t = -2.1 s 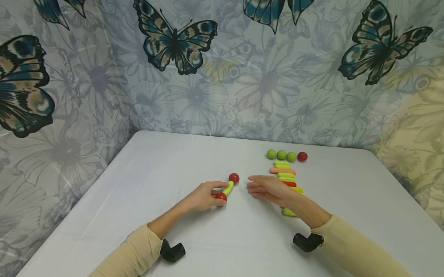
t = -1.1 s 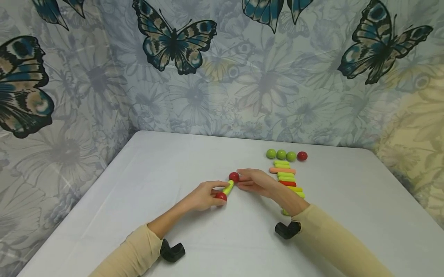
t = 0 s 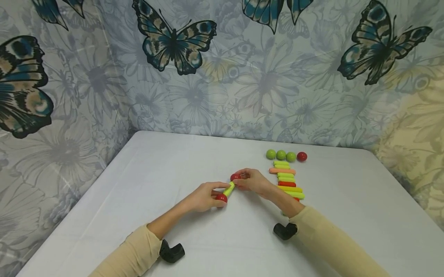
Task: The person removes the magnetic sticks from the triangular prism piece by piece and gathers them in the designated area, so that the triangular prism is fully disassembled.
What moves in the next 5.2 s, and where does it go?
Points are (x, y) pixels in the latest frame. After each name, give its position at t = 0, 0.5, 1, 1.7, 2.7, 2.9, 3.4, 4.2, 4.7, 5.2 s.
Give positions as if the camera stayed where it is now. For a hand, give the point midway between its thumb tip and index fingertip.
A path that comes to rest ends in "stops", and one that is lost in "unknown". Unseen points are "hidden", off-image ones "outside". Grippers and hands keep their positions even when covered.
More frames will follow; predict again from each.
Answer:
red magnetic ball: (235, 178) (242, 172) (240, 167) (190, 167) (193, 149) stops
red magnetic ball: (221, 199) (222, 201) (222, 201) (215, 198) (215, 198) (215, 198) (216, 197) (213, 199) stops
left hand: (234, 196) (235, 197) (235, 197) (204, 162) (203, 164) (219, 177) (229, 194) (225, 197) stops
right hand: (241, 180) (247, 172) (255, 164) (250, 164) (249, 161) (248, 158) (236, 148) (206, 138) (197, 143) (196, 147)

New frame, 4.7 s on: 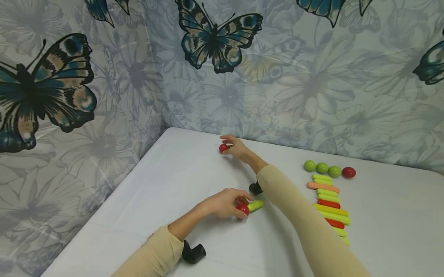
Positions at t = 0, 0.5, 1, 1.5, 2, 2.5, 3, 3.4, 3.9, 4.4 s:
red magnetic ball: (223, 148) (224, 150) (248, 148) (287, 142) (317, 144) (350, 154) (367, 168) (366, 174) stops
right hand: (228, 146) (227, 149) (250, 146) (289, 137) (322, 139) (355, 147) (373, 162) (376, 170) stops

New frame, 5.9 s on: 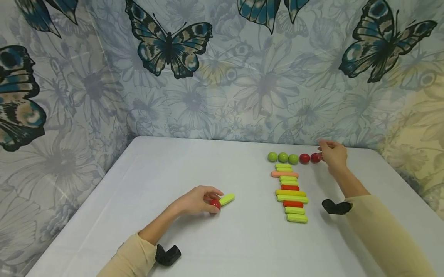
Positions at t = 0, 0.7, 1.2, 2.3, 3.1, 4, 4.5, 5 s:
short lime-green magnetic stick: (228, 199) (228, 199) (228, 199) (224, 192) (237, 187) (280, 184) (296, 198) (297, 214)
red magnetic ball: (215, 204) (215, 202) (216, 202) (215, 200) (215, 199) (214, 196) stops
left hand: (228, 204) (228, 203) (228, 201) (227, 197) stops
right hand: (328, 141) (268, 171) (240, 193) (231, 189) (243, 184) (286, 179) (308, 192) (311, 211)

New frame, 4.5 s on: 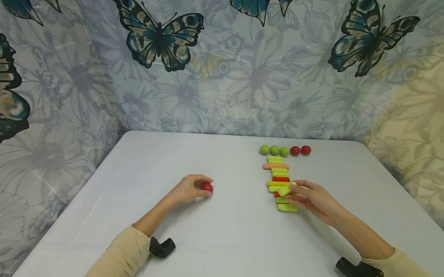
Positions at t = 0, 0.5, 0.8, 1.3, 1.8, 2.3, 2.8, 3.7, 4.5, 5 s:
short lime-green magnetic stick: (287, 189) (288, 205) (290, 211) (291, 212) stops
red magnetic ball: (207, 189) (208, 188) (208, 188) (208, 188) (209, 188) (209, 188) (209, 191) (221, 180) (241, 159) (249, 151)
left hand: (218, 189) (218, 188) (218, 188) (218, 188) (218, 189) (218, 189) (219, 190) (231, 180) (251, 159) (258, 151)
right hand: (298, 184) (301, 201) (302, 210) (306, 214) (307, 214) (314, 209) (308, 209) (310, 214) stops

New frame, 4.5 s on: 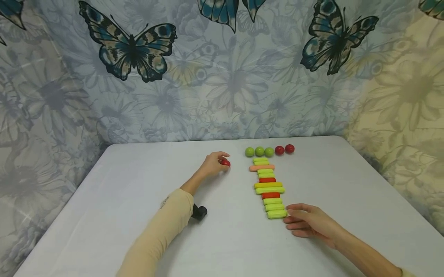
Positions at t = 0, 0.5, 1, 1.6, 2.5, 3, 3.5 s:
red magnetic ball: (225, 163) (233, 155) (239, 153) stops
left hand: (236, 162) (242, 154) (245, 149) (248, 148) (247, 149) (238, 138) (216, 126)
right hand: (295, 212) (294, 212) (293, 213) (296, 211) (295, 211) (307, 197) (321, 173)

